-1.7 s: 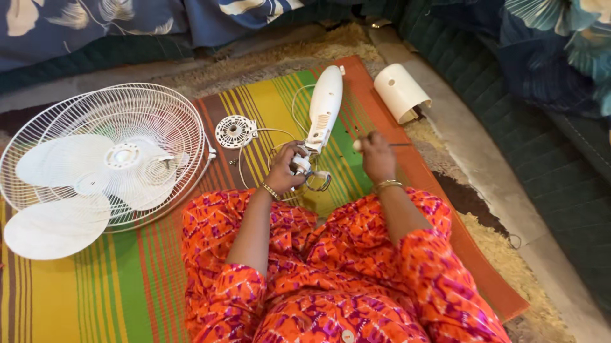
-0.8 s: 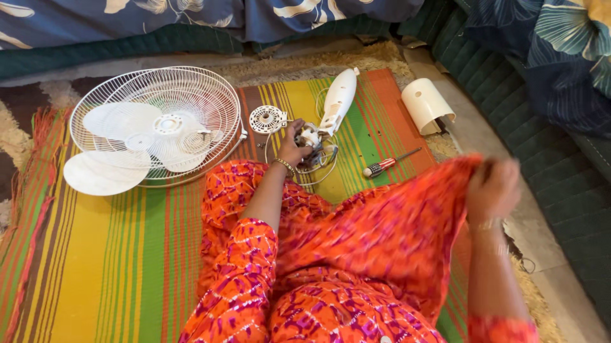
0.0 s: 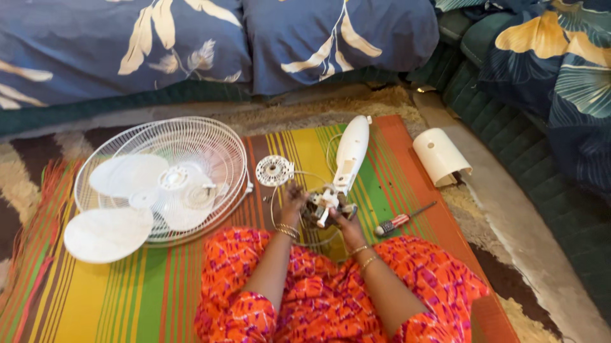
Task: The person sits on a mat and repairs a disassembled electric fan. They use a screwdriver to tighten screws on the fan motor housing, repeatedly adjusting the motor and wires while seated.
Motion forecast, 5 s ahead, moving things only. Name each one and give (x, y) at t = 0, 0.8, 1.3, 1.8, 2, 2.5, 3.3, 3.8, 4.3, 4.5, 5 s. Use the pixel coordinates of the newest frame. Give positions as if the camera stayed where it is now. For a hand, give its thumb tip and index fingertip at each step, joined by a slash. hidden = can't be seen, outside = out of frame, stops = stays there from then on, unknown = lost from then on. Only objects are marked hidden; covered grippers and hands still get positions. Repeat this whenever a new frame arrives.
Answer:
fan motor with white neck housing and cord: (340, 184) (307, 165) (300, 165) (296, 159) (297, 158) (299, 158) (303, 155) (304, 156) (298, 156) stops
left hand: (306, 192)/(301, 180) (313, 198)/(303, 177) (312, 190)/(303, 178) (315, 189)/(297, 164) (313, 187)/(302, 158) (309, 182)/(309, 166) (314, 186)/(316, 170) (313, 187)/(314, 173) (304, 187)/(304, 171) stops
right hand: (332, 211)/(335, 195) (334, 188)/(326, 184) (332, 190)/(325, 188) (327, 186)/(322, 184) (321, 185)/(316, 184) (326, 180)/(328, 175) (377, 178)/(382, 178) (381, 172)/(383, 169) (312, 190)/(313, 185) stops

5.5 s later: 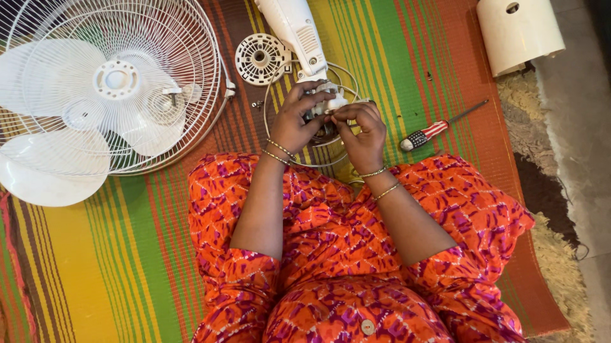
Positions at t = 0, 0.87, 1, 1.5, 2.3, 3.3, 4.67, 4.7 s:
fan motor with white neck housing and cord: (313, 71) (311, 73) (312, 73) (312, 72) (311, 72) (311, 83) (287, 75) (287, 75)
screwdriver with stars-and-stripes handle: (444, 125) (444, 125) (444, 125) (444, 125) (444, 125) (455, 130) (325, 190) (324, 190)
left hand: (325, 119)/(330, 95) (327, 121)/(333, 97) (327, 122)/(333, 97) (329, 120)/(337, 97) (333, 119)/(337, 98) (314, 123)/(307, 103) (291, 110)/(282, 89) (291, 109)/(282, 89)
right hand: (335, 120)/(340, 118) (337, 115)/(346, 110) (339, 116)/(345, 110) (340, 115)/(349, 117) (342, 113)/(351, 112) (416, 130)/(448, 125) (329, 208)/(329, 168) (328, 208)/(329, 167)

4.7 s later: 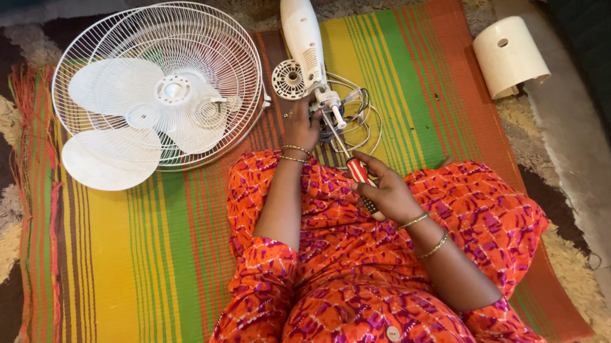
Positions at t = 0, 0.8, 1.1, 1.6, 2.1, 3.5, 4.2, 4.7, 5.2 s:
screwdriver with stars-and-stripes handle: (351, 162) (352, 158) (358, 156) (377, 154) (393, 149) (398, 143) (383, 154) (382, 154) (375, 156)
left hand: (318, 113)/(312, 95) (324, 111)/(316, 97) (329, 110)/(321, 97) (336, 112)/(330, 96) (340, 117)/(341, 102) (335, 114)/(336, 100) (333, 116)/(335, 100) (329, 117)/(343, 94) (330, 115)/(343, 95)
right hand: (352, 188)/(353, 154) (356, 177)/(361, 153) (372, 164)/(367, 154) (446, 167)/(414, 164) (440, 174)/(421, 158) (432, 171)/(430, 175) (404, 201)/(415, 176) (410, 178)/(395, 181) (401, 187)/(391, 180)

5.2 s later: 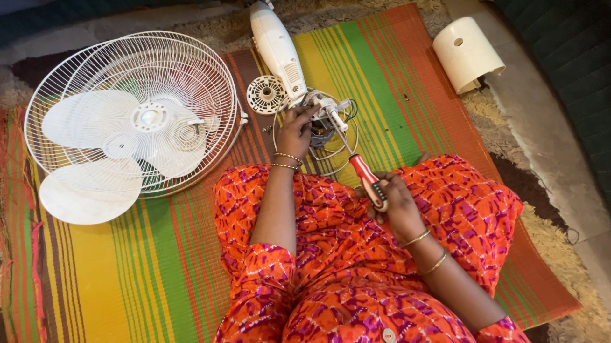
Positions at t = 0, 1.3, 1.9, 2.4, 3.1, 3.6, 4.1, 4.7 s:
left hand: (308, 126)/(318, 106) (310, 129)/(316, 119) (308, 128)/(314, 119) (307, 128)/(314, 117) (315, 127)/(314, 118) (317, 132)/(315, 119) (305, 121)/(284, 97) (302, 125)/(285, 103)
right hand: (384, 185)/(374, 180) (378, 174)/(365, 182) (386, 175)/(377, 186) (398, 182)/(379, 190) (383, 191)/(367, 193) (377, 181)/(381, 176) (368, 184)/(370, 177) (365, 187)/(372, 168)

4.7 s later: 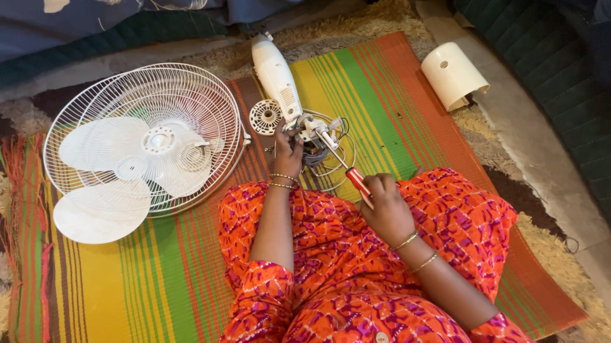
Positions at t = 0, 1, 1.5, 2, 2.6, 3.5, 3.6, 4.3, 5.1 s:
screwdriver with stars-and-stripes handle: (350, 171) (353, 174) (354, 171) (349, 175) (343, 178) (403, 102) (396, 96) (375, 106) (325, 153)
left hand: (301, 140)/(284, 120) (304, 140)/(297, 128) (304, 141)/(301, 133) (305, 139)/(300, 131) (308, 140)/(304, 133) (292, 149)/(295, 119) (289, 148)/(290, 120) (266, 142)/(259, 118) (267, 135)/(267, 116)
right hand: (361, 198)/(367, 180) (359, 199)/(365, 180) (375, 178)/(363, 177) (354, 206)/(359, 179) (351, 193)/(347, 178) (406, 133)/(407, 118) (399, 125)/(395, 111) (378, 130)/(369, 125) (342, 177)/(353, 182)

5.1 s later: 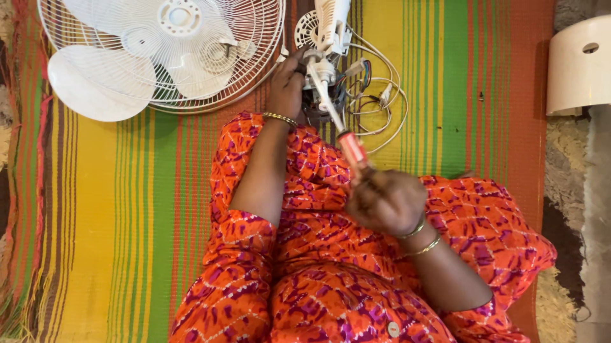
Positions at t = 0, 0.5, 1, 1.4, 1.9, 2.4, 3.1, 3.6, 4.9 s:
fan motor with white neck housing and cord: (329, 50) (326, 54) (329, 59) (331, 59) (331, 58) (329, 63) (331, 55) (331, 60) (332, 48)
screwdriver with stars-and-stripes handle: (347, 139) (344, 148) (340, 152) (341, 152) (338, 155) (346, 163) (337, 169) (350, 162) (444, 99)
left hand: (297, 76)/(305, 52) (298, 78)/(303, 53) (306, 83)/(309, 55) (306, 83)/(309, 57) (307, 86)/(310, 60) (327, 81)/(320, 57) (343, 83)/(334, 60) (343, 85)/(334, 63) (337, 80)/(306, 56)
right hand: (356, 175)/(364, 189) (353, 189)/(352, 186) (347, 192)/(345, 190) (348, 192)/(347, 190) (345, 189)/(344, 188) (343, 197)/(364, 178) (323, 204)/(355, 175) (356, 194)/(367, 161) (473, 103)/(480, 101)

